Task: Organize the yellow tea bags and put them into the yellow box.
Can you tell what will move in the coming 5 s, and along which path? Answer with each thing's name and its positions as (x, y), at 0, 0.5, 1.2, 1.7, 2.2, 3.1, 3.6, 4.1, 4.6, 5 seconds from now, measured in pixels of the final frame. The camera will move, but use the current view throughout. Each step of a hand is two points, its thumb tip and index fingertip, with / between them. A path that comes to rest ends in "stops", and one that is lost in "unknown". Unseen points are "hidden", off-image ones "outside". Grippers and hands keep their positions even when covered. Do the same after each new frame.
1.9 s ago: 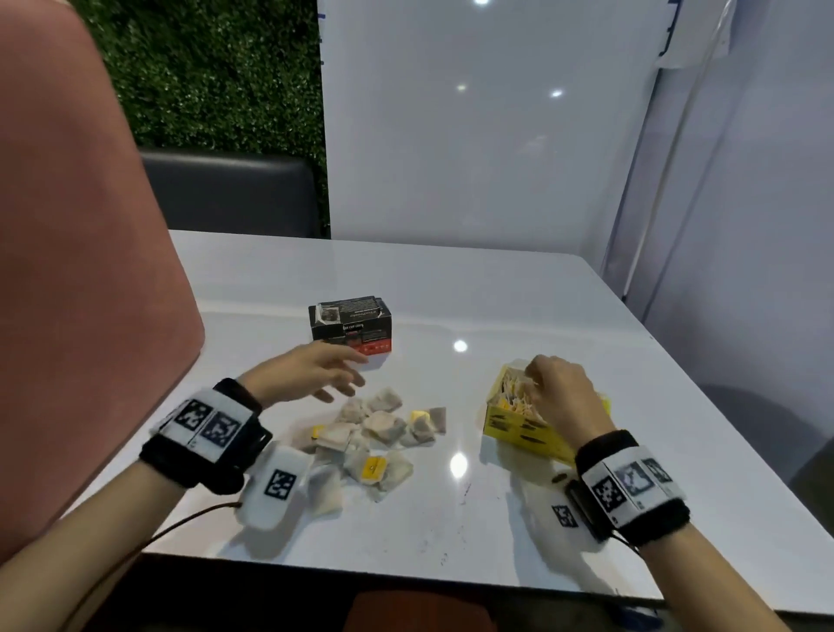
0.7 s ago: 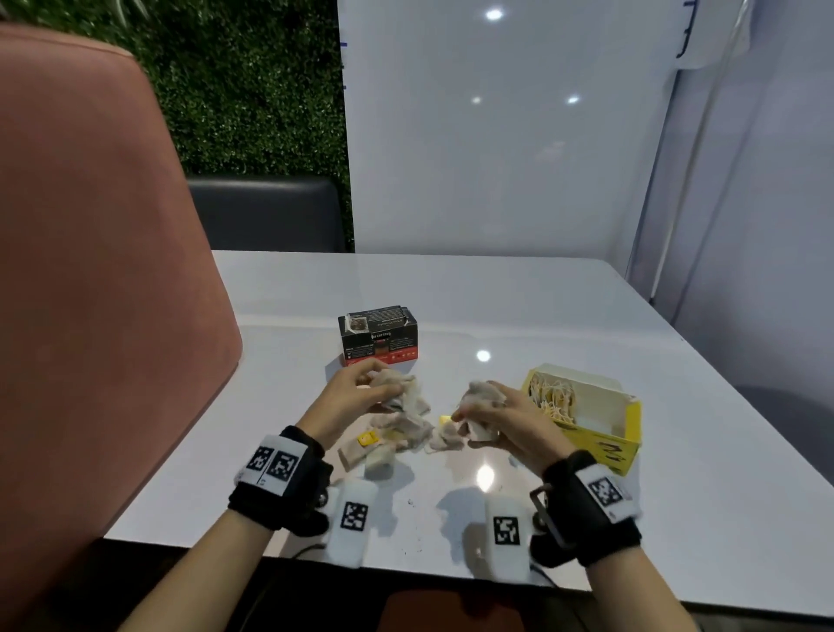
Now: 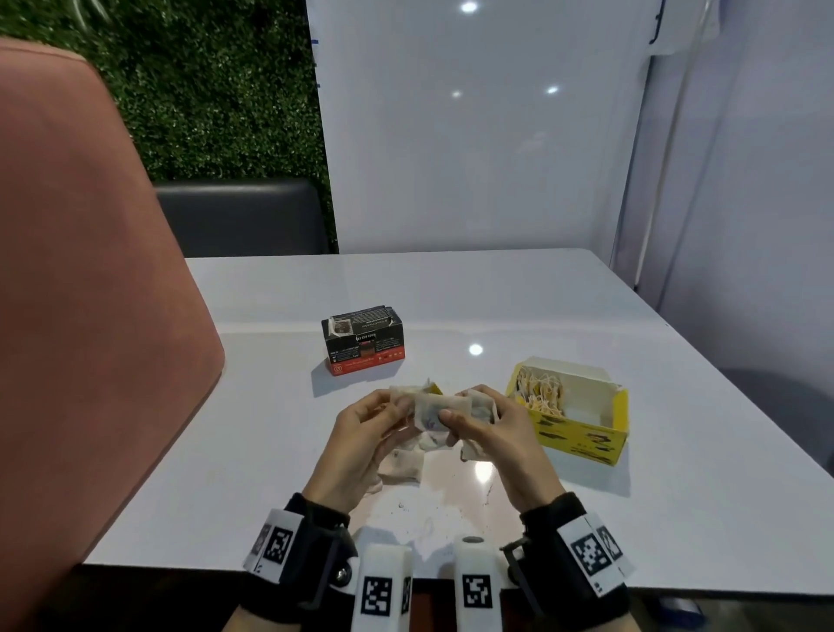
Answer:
stack of yellow-tagged tea bags: (437, 410) (410, 405) (429, 447) (418, 457) (425, 462) (416, 472) (429, 474) (426, 479) (422, 462) (425, 457)
left hand: (408, 398)/(419, 394) (409, 411)/(426, 406) (437, 467)/(457, 439) (428, 448)/(452, 429) (443, 426)/(461, 424) (446, 470)/(454, 448) (405, 413)/(462, 432) (433, 433)/(458, 450) (423, 429)/(451, 431) (428, 423)/(449, 427)
right hand: (439, 411)/(447, 412) (475, 405)/(468, 398) (437, 449)/(432, 430) (449, 435)/(444, 425) (452, 396)/(434, 393) (450, 422)/(438, 401) (417, 444)/(423, 436) (464, 419)/(451, 411) (473, 433)/(423, 418) (435, 462)/(427, 447)

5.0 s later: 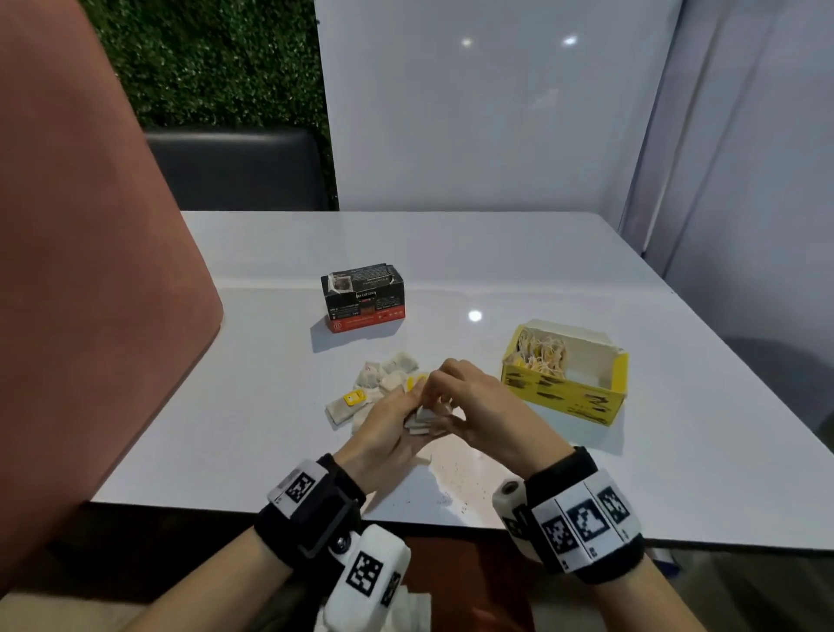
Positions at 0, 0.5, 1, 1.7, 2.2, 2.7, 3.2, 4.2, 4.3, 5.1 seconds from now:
stack of yellow-tagged tea bags: (424, 412) (426, 410) (427, 416) (430, 421) (428, 422) (425, 421) (446, 418) (566, 364) (565, 365) (559, 365)
left hand: (427, 380)/(448, 383) (404, 366)/(451, 382) (412, 378)/(450, 387) (421, 384)/(462, 394) (419, 390)/(452, 395) (407, 372)/(455, 385) (476, 445)/(482, 412) (517, 350)/(487, 320) (504, 349)/(488, 333) unknown
right hand: (433, 417)/(425, 402) (436, 431)/(432, 416) (432, 445)/(434, 419) (440, 419)/(440, 407) (438, 423)/(439, 416) (436, 411)/(442, 413) (461, 404)/(463, 367) (593, 371)/(568, 377) (586, 374)/(569, 383) unknown

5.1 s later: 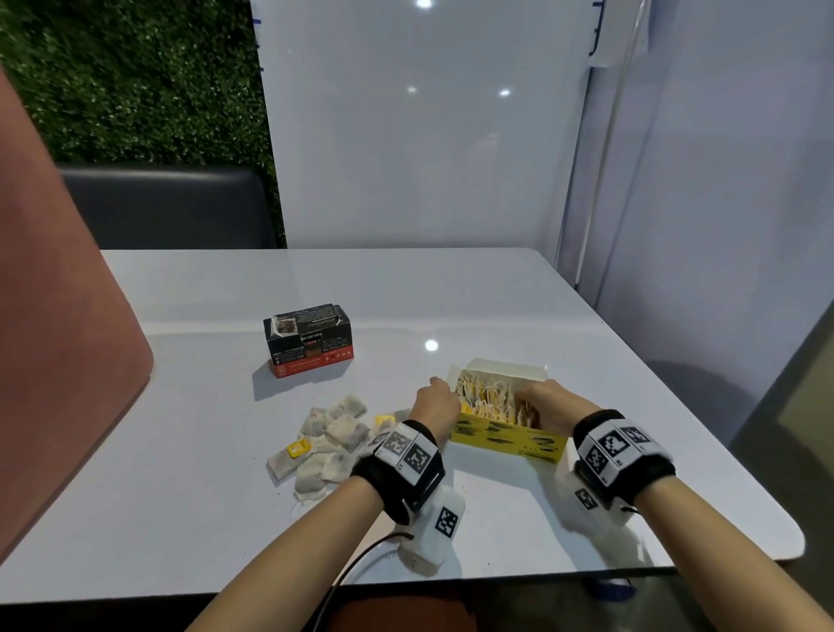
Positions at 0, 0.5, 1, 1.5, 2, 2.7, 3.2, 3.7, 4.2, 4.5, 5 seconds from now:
stack of white tea bags: (317, 459) (317, 459) (317, 449) (313, 448) (321, 442) (320, 456) (353, 491) (349, 463) (331, 431) (319, 435) (358, 443)

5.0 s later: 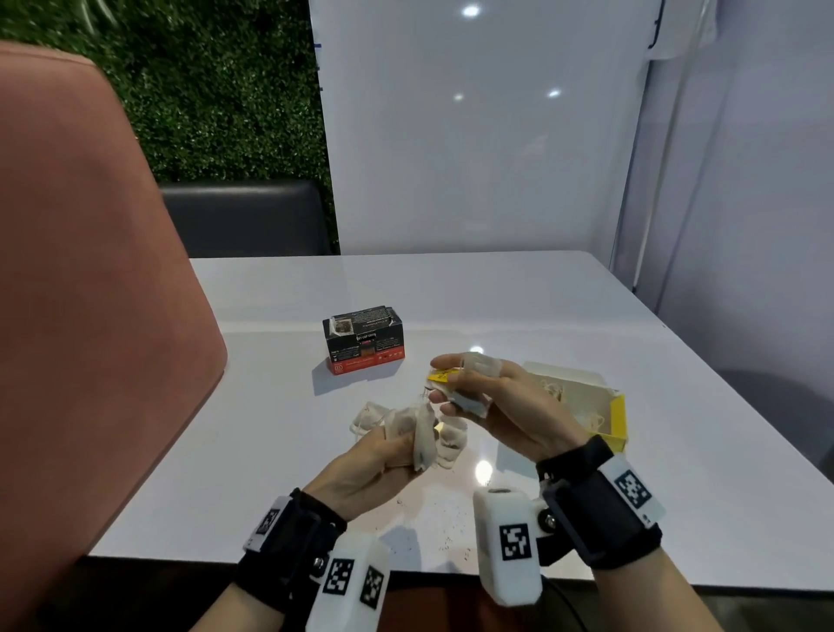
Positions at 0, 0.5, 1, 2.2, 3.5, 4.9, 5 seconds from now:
stack of white tea bags: (414, 434) (416, 429) (422, 445) (422, 452) (427, 454) (441, 455) (452, 449)
left hand: (429, 434)/(441, 423) (427, 439)/(444, 419) (403, 403)/(443, 420) (418, 430)/(440, 428) (429, 437)/(454, 440) (456, 459)/(461, 440) (474, 486)/(486, 447)
right hand: (448, 372)/(431, 365) (422, 448)/(431, 402) (431, 430)/(426, 409) (466, 408)/(468, 417) (449, 499)/(433, 468) (467, 429)/(466, 394) (466, 453)/(459, 401)

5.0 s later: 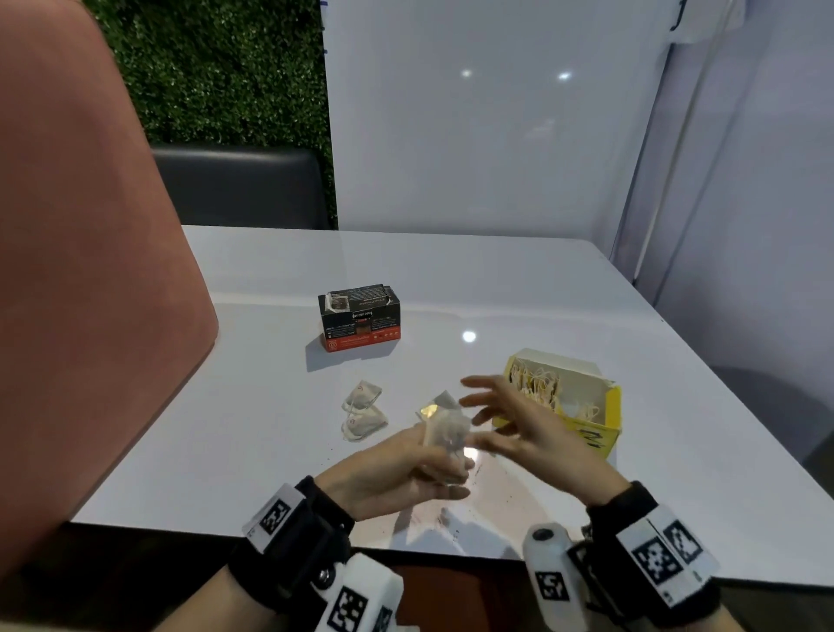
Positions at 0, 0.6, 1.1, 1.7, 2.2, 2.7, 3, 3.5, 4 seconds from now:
stack of white tea bags: (447, 433) (495, 441) (525, 471) (580, 393) (572, 393) (573, 395) (567, 393) (571, 395) (578, 399)
left hand: (469, 471)/(482, 432) (479, 453)/(495, 469) (508, 456)/(534, 474) (538, 382)/(518, 348) (500, 384)/(506, 344) (499, 387)/(497, 355) (500, 388)/(501, 354) (500, 368)/(479, 341) (373, 426)/(363, 375)
right hand: (462, 437)/(457, 385) (521, 408)/(499, 383) (523, 480)/(498, 455) (590, 377)/(577, 376) (596, 383)/(557, 378) (586, 398)/(596, 384) (583, 386)/(579, 375) (589, 384)/(580, 371) (437, 407)/(438, 379)

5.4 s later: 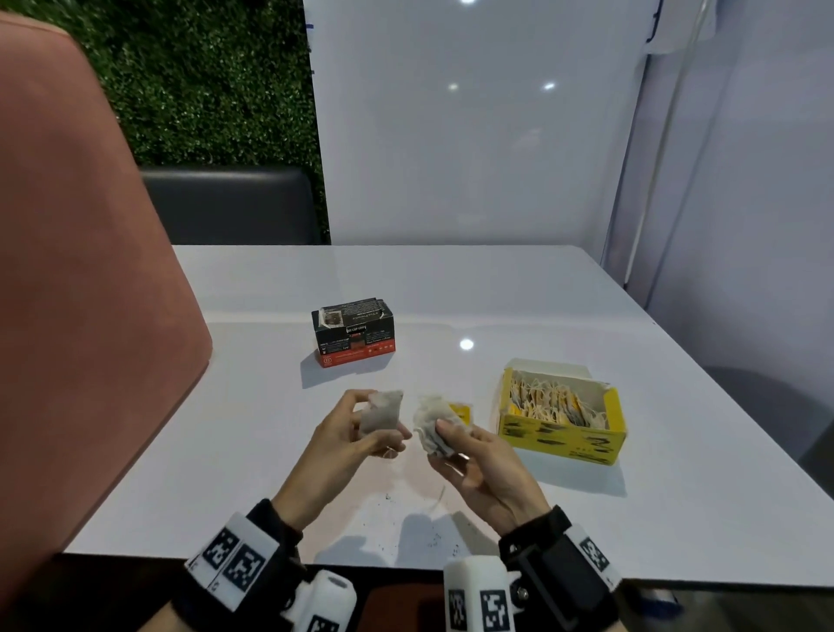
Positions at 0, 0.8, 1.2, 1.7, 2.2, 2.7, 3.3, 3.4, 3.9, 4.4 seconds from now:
small bunch of white tea bags: (380, 413) (412, 477) (409, 478) (409, 472) (408, 474) (412, 479) (409, 482) (409, 483) (415, 481) (418, 493)
yellow-tagged tea bag: (440, 424) (425, 449) (443, 427) (423, 438) (408, 437) (424, 443) (429, 459) (431, 460) (418, 470) (424, 481)
left hand: (400, 431)/(390, 398) (411, 423)/(452, 443) (422, 475)/(433, 455) (420, 466)/(445, 443) (420, 470)/(443, 444) (418, 477)/(449, 448) (419, 469)/(444, 454) (420, 471)/(444, 455) (404, 429)/(457, 455) (410, 427)/(456, 463)
right hand: (434, 426)/(432, 422) (418, 450)/(414, 448) (447, 438)/(433, 438) (420, 451)/(427, 428) (420, 445)/(416, 433) (447, 432)/(449, 432) (434, 446)/(441, 435) (432, 456)/(443, 436) (415, 453)/(438, 440) (418, 484)/(404, 461)

